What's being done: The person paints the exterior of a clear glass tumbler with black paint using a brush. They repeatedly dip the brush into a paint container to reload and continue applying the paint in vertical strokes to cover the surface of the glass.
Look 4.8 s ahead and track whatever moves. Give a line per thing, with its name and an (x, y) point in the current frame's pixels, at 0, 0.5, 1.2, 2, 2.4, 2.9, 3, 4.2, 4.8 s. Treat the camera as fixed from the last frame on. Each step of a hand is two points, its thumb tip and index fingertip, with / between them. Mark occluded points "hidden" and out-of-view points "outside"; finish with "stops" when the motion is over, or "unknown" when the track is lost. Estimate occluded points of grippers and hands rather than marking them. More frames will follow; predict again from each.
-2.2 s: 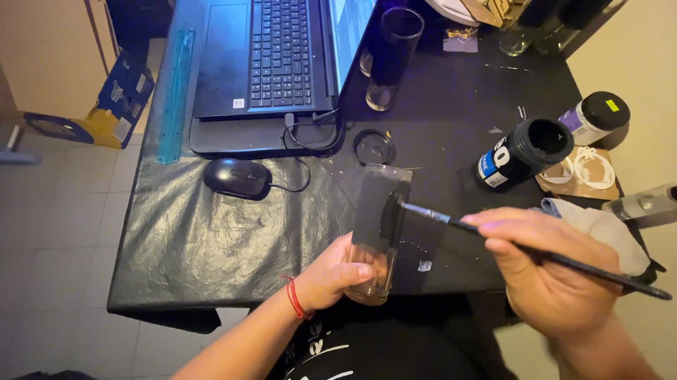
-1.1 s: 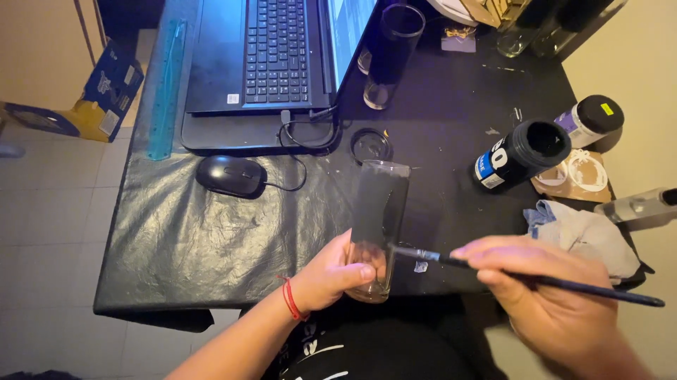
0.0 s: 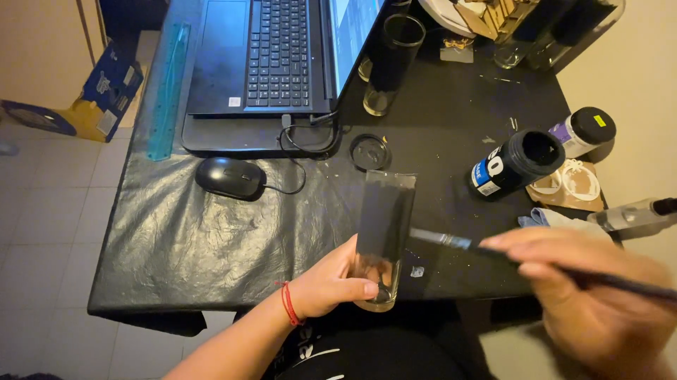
glass tumbler with black painted band: (383, 240) (383, 234) (383, 233) (386, 233) (388, 232) (392, 224) (391, 225) (388, 222) (394, 225)
long black paintbrush: (550, 264) (546, 243) (556, 234) (544, 245) (540, 309) (551, 275) (541, 270) (502, 295) (512, 307)
left hand: (377, 288)/(392, 251) (382, 284)/(381, 255) (383, 282)/(388, 249) (388, 283)/(397, 241) (387, 284)/(394, 242) (398, 291)/(363, 275) (396, 290)/(367, 275) (393, 286)/(369, 266) (396, 293)/(379, 269)
right hand: (524, 266)/(513, 253) (497, 222)/(492, 219) (508, 211)/(502, 209) (495, 223)/(489, 221) (495, 308)/(484, 291) (508, 253)/(500, 244) (496, 244)/(489, 235) (469, 278)/(460, 267) (478, 290)/(469, 276)

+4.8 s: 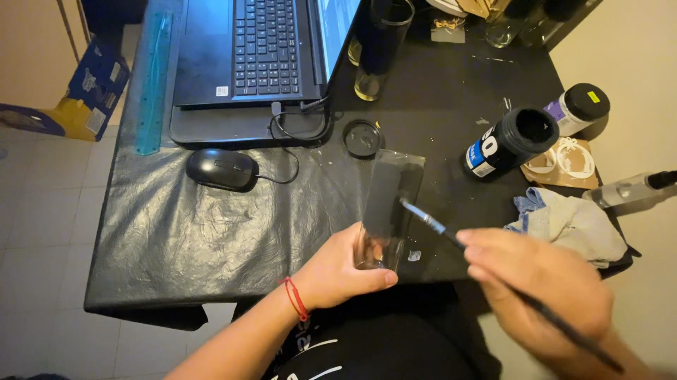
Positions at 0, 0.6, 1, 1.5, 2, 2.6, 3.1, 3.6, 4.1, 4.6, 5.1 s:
long black paintbrush: (510, 285) (508, 277) (536, 300) (509, 315) outside (570, 96) outside (576, 217) (476, 261) (521, 245) (546, 270)
left hand: (394, 277)/(376, 255) (398, 272)/(374, 255) (400, 270)/(376, 254) (400, 271)/(376, 254) (399, 274)/(387, 251) (401, 274)/(382, 255) (402, 272)/(398, 242) (393, 263)/(380, 250) (391, 260)/(375, 246) stops
right hand: (475, 270)/(466, 256) (477, 260)/(467, 239) (494, 282)/(485, 270) (466, 300)/(457, 295) (662, 90)/(646, 96) (551, 111)/(541, 116) outside (579, 203)/(559, 197) (449, 247)/(448, 235) (480, 229)/(479, 222) (497, 252)/(497, 241)

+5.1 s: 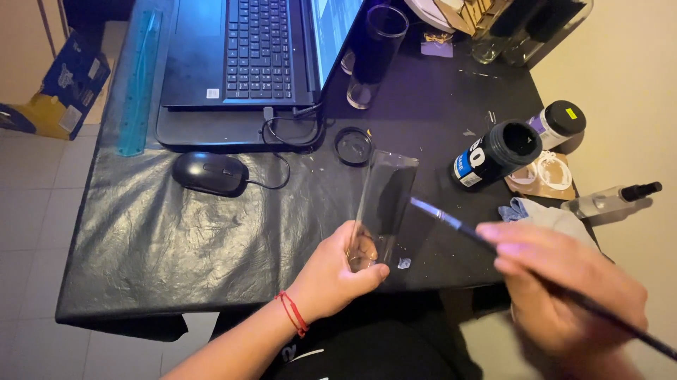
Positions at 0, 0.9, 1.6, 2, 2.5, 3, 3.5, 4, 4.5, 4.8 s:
glass tumbler with black painted band: (382, 210) (388, 208) (390, 209) (390, 210) (395, 212) (397, 212) (398, 212) (393, 213) (377, 212) (357, 209)
long black paintbrush: (545, 277) (479, 283) (528, 300) (479, 291) (474, 280) (466, 292) (500, 319) (518, 308) (561, 240) (541, 227)
left hand: (383, 269)/(369, 255) (392, 265)/(370, 237) (392, 267)/(370, 237) (392, 267)/(369, 237) (393, 269)/(369, 237) (393, 270)/(368, 238) (394, 270)/(369, 237) (393, 270)/(371, 240) (371, 274)/(368, 250) (344, 258)/(357, 250)
right hand: (497, 259)/(497, 249) (446, 269)/(444, 261) (480, 276)/(471, 265) (446, 278)/(440, 271) (440, 270)/(439, 265) (436, 281)/(433, 274) (457, 300)/(447, 292) (480, 288)/(470, 280) (582, 254)/(554, 232) (572, 232)/(590, 234)

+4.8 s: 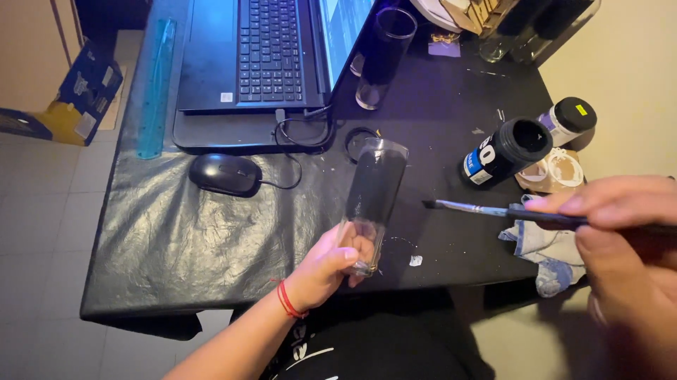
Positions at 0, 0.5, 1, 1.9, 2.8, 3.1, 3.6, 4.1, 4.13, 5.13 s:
glass tumbler with black painted band: (371, 206) (368, 207) (377, 213) (394, 227) (404, 231) (412, 229) (413, 229) (417, 231) stops
long black paintbrush: (555, 218) (537, 208) (546, 178) (549, 190) (555, 172) (537, 183) (554, 169) (545, 171) (528, 186) (547, 142)
left hand: (360, 253)/(372, 246) (334, 246)/(370, 257) (345, 256)/(371, 272) (381, 278)/(384, 265) (398, 288)/(388, 266) (404, 293)/(392, 268) (413, 289)/(393, 263) (417, 292)/(393, 263) stops
right hand: (586, 222)/(605, 224) (521, 210)/(545, 204) (534, 172)/(558, 176) (534, 187)/(563, 180) (540, 169)/(565, 159) (488, 189)/(487, 194) (508, 174)/(510, 170) (489, 185)/(498, 176) (476, 201)/(482, 196) (507, 166)/(511, 158)

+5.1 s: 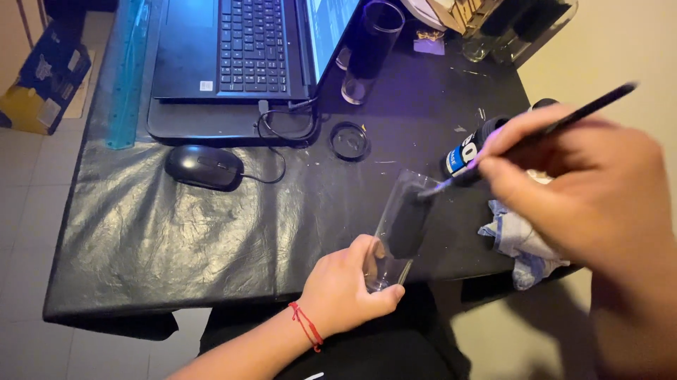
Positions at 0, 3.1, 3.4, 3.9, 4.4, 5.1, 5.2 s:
glass tumbler with black painted band: (402, 230) (542, 36) (546, 42) stops
glass tumbler with black painted band: (370, 52) (370, 52) (370, 52) (370, 52) (388, 47) (406, 125) (403, 123)
long black paintbrush: (527, 141) hidden hidden hidden outside (606, 90) (600, 89)
left hand: (398, 292)/(377, 262) (522, 76)/(520, 40) (507, 80)/(511, 47) (413, 98)/(389, 63) (408, 84)/(389, 63) (438, 163)/(416, 131) (431, 164)/(411, 134)

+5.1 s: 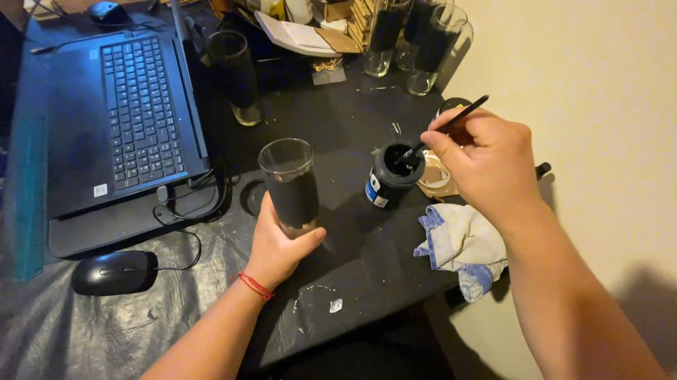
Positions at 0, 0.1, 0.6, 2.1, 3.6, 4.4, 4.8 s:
glass tumbler with black painted band: (292, 190) (291, 188) (296, 192) (317, 217) (315, 218) (316, 223) (318, 223)
long black paintbrush: (444, 128) (441, 126) (410, 138) (404, 133) (369, 215) (390, 226) (402, 233)
left hand: (322, 230)/(298, 198) (318, 230)/(295, 202) (318, 236)/(294, 208) (322, 247)/(326, 228) (317, 260)/(308, 263) (310, 271)/(324, 264) (312, 272)/(327, 267)
right hand: (429, 134)/(433, 134) (424, 133)/(430, 133) (396, 145)/(396, 140) (392, 145)/(394, 143) (353, 210)/(361, 203) (371, 218)/(374, 214) (400, 234)/(405, 229)

